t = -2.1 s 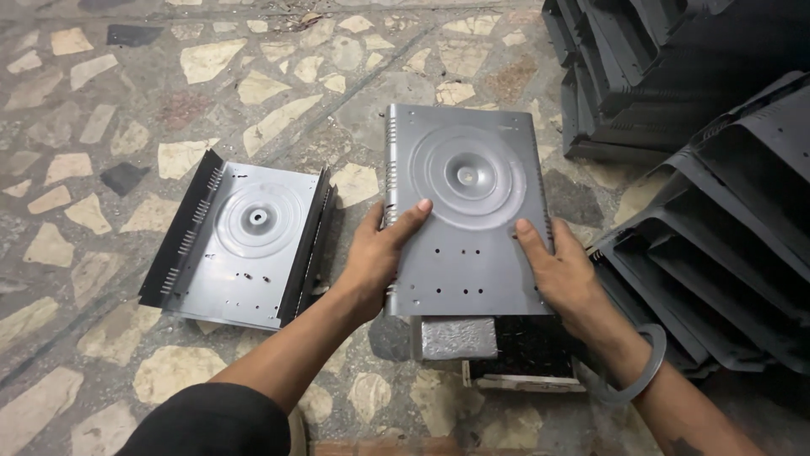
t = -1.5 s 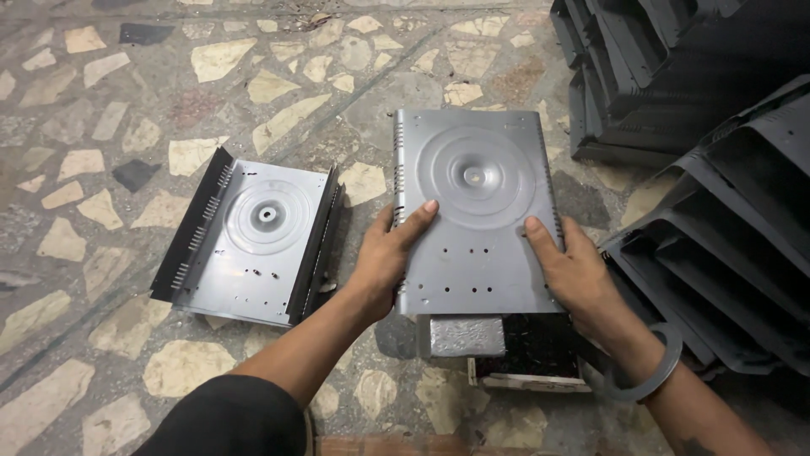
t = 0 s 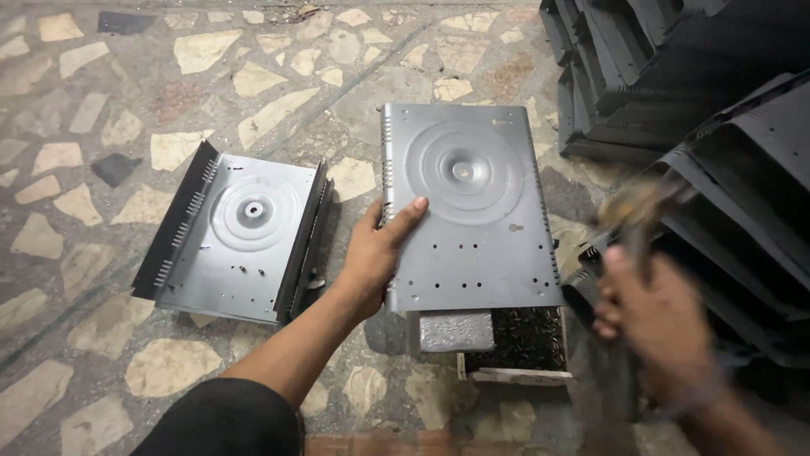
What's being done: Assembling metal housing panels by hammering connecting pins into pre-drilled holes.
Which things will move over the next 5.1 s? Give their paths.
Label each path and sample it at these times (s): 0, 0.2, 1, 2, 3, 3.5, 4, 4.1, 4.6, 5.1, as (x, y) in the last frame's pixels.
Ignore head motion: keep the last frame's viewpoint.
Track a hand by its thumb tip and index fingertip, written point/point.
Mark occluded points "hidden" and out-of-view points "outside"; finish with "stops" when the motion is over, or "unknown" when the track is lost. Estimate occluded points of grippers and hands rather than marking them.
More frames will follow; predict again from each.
gray metal housing panel with circular embossing: (466, 206) (465, 206) (463, 210) (467, 211) (472, 214) (475, 220) (474, 215) (468, 214) (405, 155) (405, 154)
hammer with dark handle: (633, 260) (639, 201) (547, 228) (666, 145) (687, 185) (582, 328) (453, 429) (477, 435) stops
left hand: (422, 204)/(413, 197) (420, 204)/(413, 196) (415, 204)/(417, 203) (412, 201)/(417, 203) (420, 203)/(416, 205) (422, 204)/(418, 208) (441, 252)/(420, 259) (427, 234)/(413, 248) (365, 170)/(365, 200) (366, 169)/(368, 192)
right hand: (611, 257)/(609, 278) (595, 286)/(583, 272) (560, 302)/(570, 311) (598, 278)/(597, 283) (623, 328)/(639, 330) (565, 378)/(574, 368) (479, 428)/(487, 414) (485, 421)/(493, 405) (494, 332)/(491, 317) (476, 257)/(477, 246)

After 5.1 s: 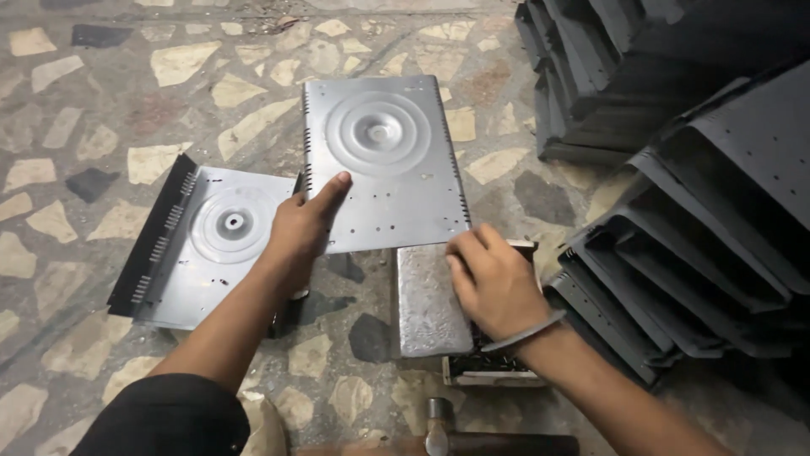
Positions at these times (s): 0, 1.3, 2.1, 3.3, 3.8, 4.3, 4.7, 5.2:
hammer with dark handle: (478, 442) (478, 442) (478, 442) (488, 420) (588, 221) (560, 269) (541, 290) (528, 305)
left hand: (343, 179)/(348, 202) (344, 180)/(345, 204) (341, 187)/(335, 201) (348, 192)/(345, 211) (352, 194)/(342, 209) (350, 193)/(342, 209) (350, 193)/(342, 210) (343, 193)/(343, 208)
right hand: (454, 262)/(455, 251) (481, 234)/(466, 229) (477, 245)/(464, 233) outside/(493, 411) (556, 296)/(559, 304) (573, 315)/(589, 324) (529, 317)/(546, 318) (540, 324)/(561, 321)

